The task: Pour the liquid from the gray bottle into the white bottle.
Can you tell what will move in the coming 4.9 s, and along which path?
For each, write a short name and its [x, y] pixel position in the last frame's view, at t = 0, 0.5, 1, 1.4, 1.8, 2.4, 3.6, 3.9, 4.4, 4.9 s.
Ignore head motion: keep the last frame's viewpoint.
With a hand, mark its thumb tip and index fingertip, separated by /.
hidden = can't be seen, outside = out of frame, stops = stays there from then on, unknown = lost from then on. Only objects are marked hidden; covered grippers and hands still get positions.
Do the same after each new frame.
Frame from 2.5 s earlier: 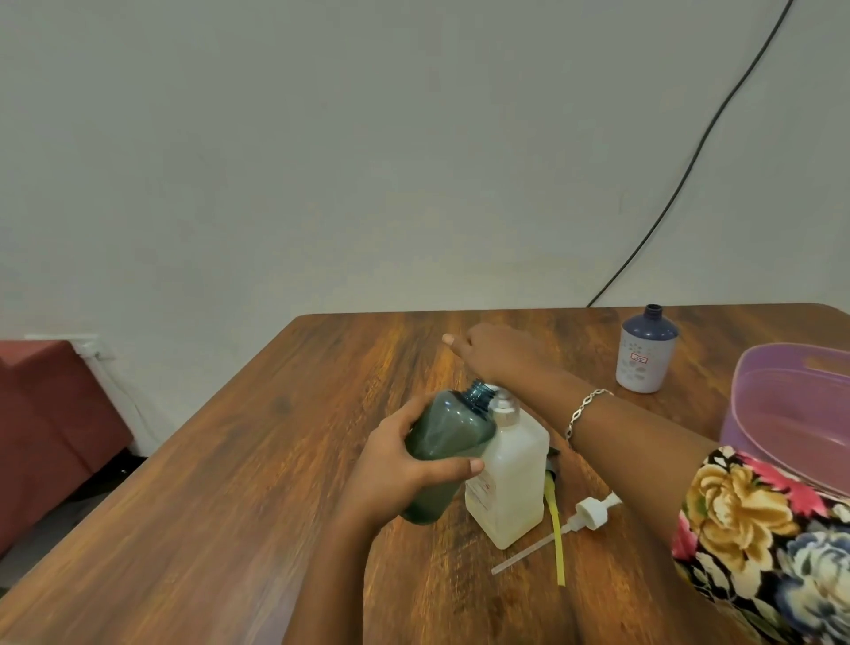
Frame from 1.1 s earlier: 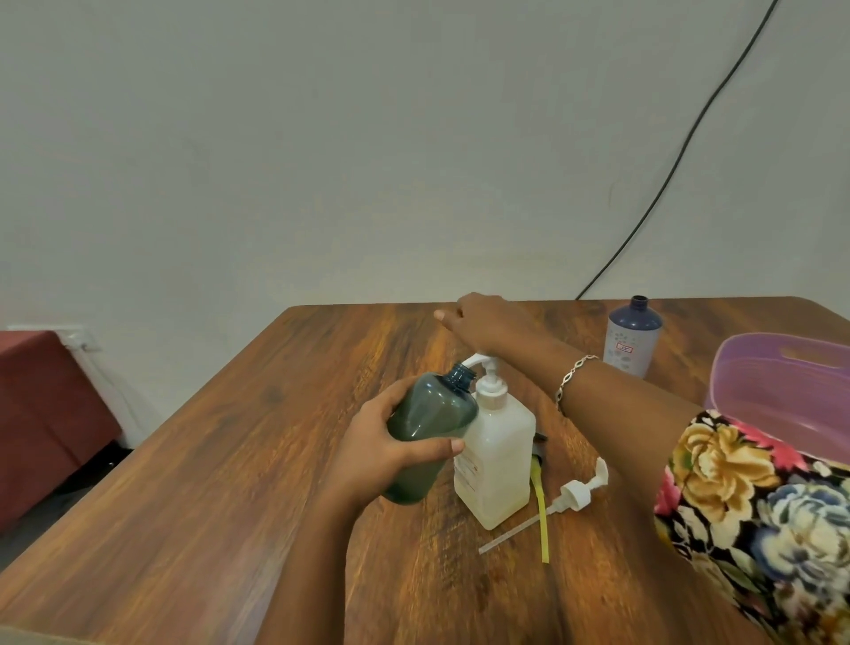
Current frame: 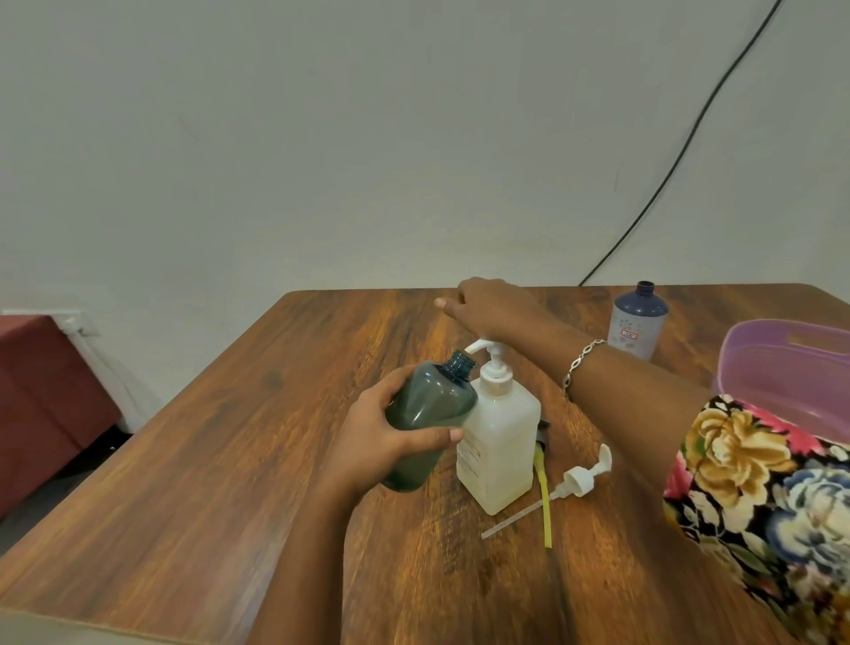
right hand: [435, 293]/[463, 310] [435, 292]/[464, 309] [435, 292]/[466, 309] [438, 296]/[466, 316] [438, 307]/[469, 324] [444, 300]/[469, 318] [433, 289]/[465, 305] [438, 306]/[469, 326] [438, 307]/[471, 327] [438, 303]/[465, 320]

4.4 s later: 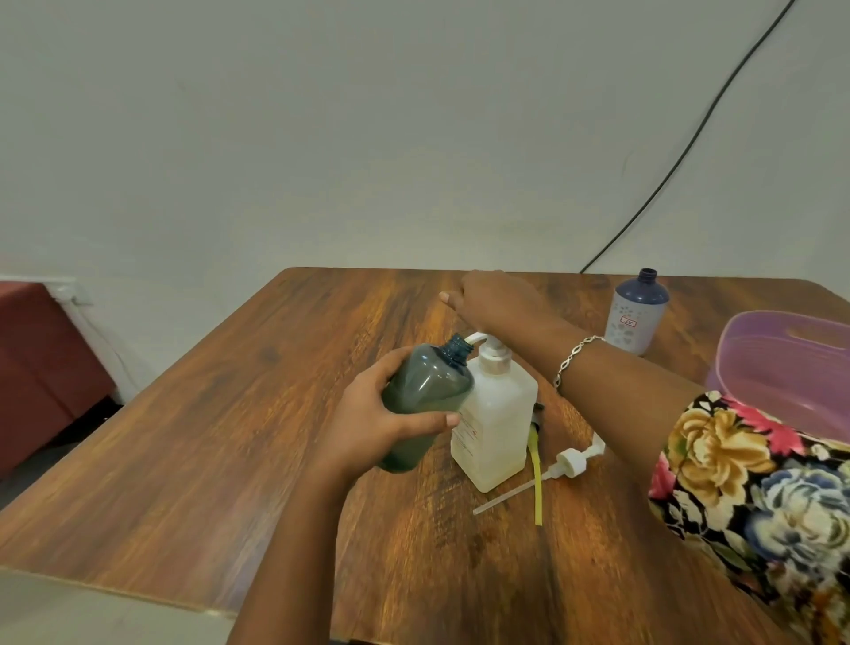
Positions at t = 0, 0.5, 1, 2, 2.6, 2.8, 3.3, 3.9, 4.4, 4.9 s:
right hand: [439, 284]/[471, 306] [440, 280]/[466, 299] [438, 277]/[465, 289] [435, 276]/[467, 286] [437, 274]/[467, 278] [433, 283]/[465, 283] [440, 278]/[463, 294] [463, 303]/[473, 318] [458, 305]/[470, 326] [462, 310]/[465, 329]

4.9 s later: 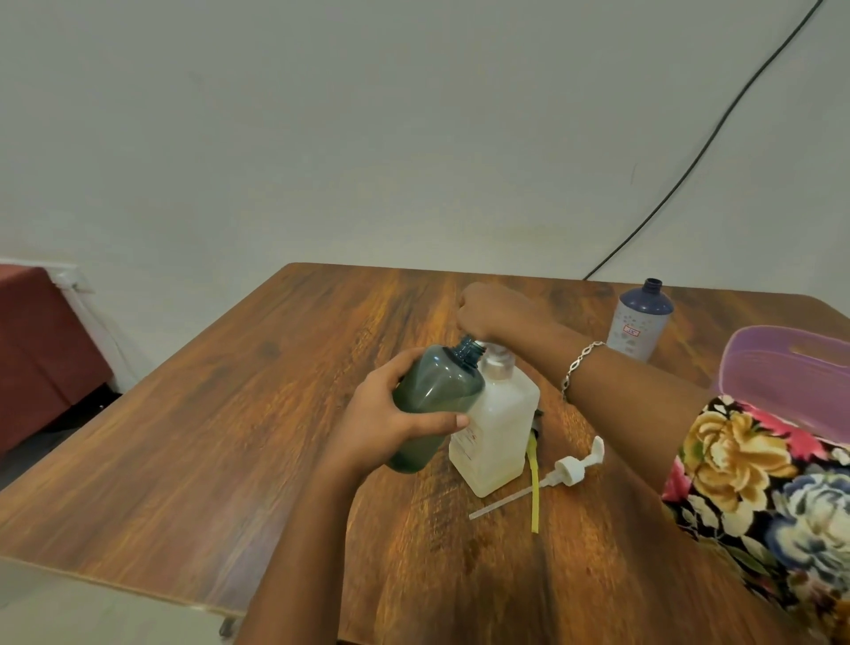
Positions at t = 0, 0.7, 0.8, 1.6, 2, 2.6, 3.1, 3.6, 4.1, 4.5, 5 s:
right hand: [467, 313]/[468, 333] [463, 314]/[461, 322] [458, 307]/[461, 313] [462, 310]/[464, 330] [457, 305]/[461, 324] [468, 311]/[457, 319] [466, 305]/[460, 315] [463, 299]/[460, 313] [455, 292]/[456, 306] [458, 305]/[459, 320] [449, 300]/[457, 318]

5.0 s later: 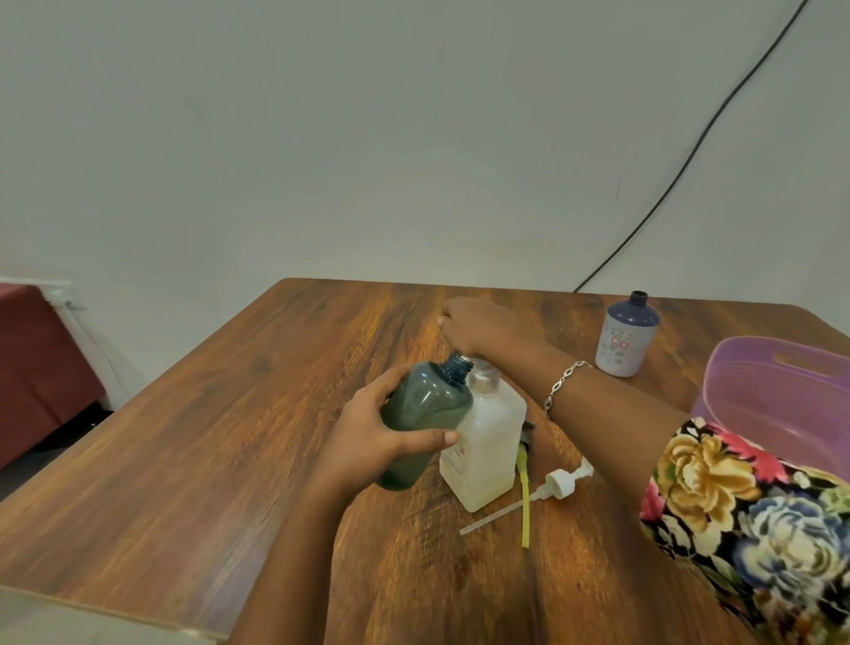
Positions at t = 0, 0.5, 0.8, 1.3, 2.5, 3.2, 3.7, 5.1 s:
right hand: [437, 315]/[446, 332] [439, 310]/[450, 325] [434, 297]/[446, 312] [436, 308]/[452, 330] [435, 310]/[443, 322] [437, 311]/[449, 329] [434, 307]/[450, 323] [437, 312]/[450, 334]

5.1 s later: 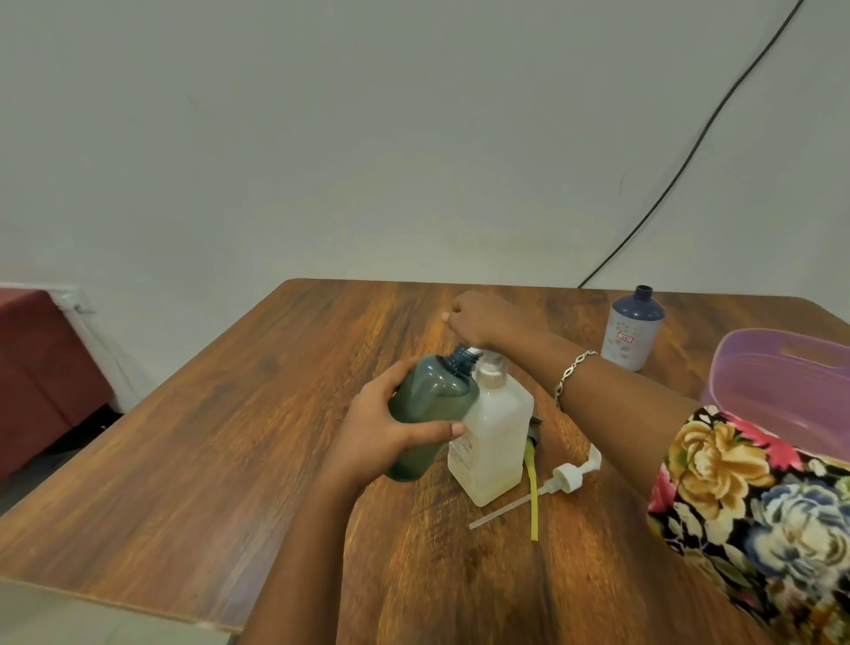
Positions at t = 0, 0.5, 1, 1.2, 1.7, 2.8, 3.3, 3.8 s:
dark green translucent bottle: [429, 410] [430, 404] [417, 402] [405, 393] [357, 404] [294, 400] [297, 402] [299, 409]
left hand: [463, 431]/[444, 362] [466, 427]/[442, 356] [448, 428]/[422, 358] [438, 416]/[405, 343] [369, 434]/[352, 362] [294, 419]/[280, 371] [293, 418]/[279, 372] [310, 425]/[261, 383]
right hand: [443, 309]/[457, 331] [445, 276]/[442, 296] [453, 249]/[447, 242] [420, 268]/[411, 250] [316, 416]/[349, 345] [258, 410]/[290, 367] [257, 411]/[294, 369] [299, 415]/[309, 383]

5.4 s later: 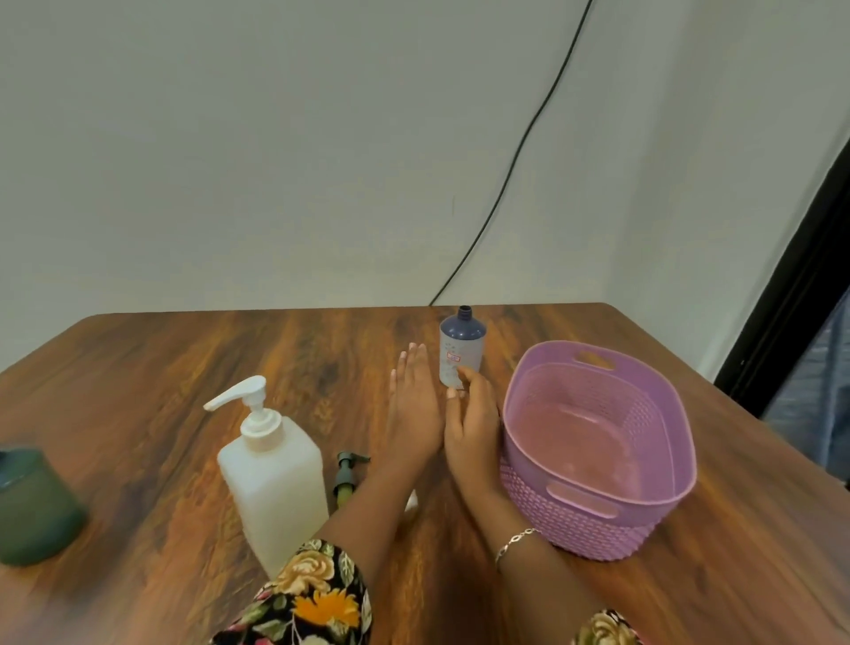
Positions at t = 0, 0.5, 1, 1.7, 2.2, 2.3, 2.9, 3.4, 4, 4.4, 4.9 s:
gray bottle with navy top: [461, 348] [462, 344] [461, 340] [434, 276] [311, 221] [273, 223] [158, 389] [176, 506] [180, 513] [188, 510] [187, 507]
left hand: [450, 378]/[417, 337] [471, 355]/[435, 335] [477, 358]/[451, 339] [465, 283]/[416, 259] [332, 198]/[269, 186] [302, 202]/[242, 189] [174, 395]/[106, 358] [174, 554]/[144, 460] [171, 559]/[151, 457] [177, 551]/[161, 449] [177, 549]/[163, 451]

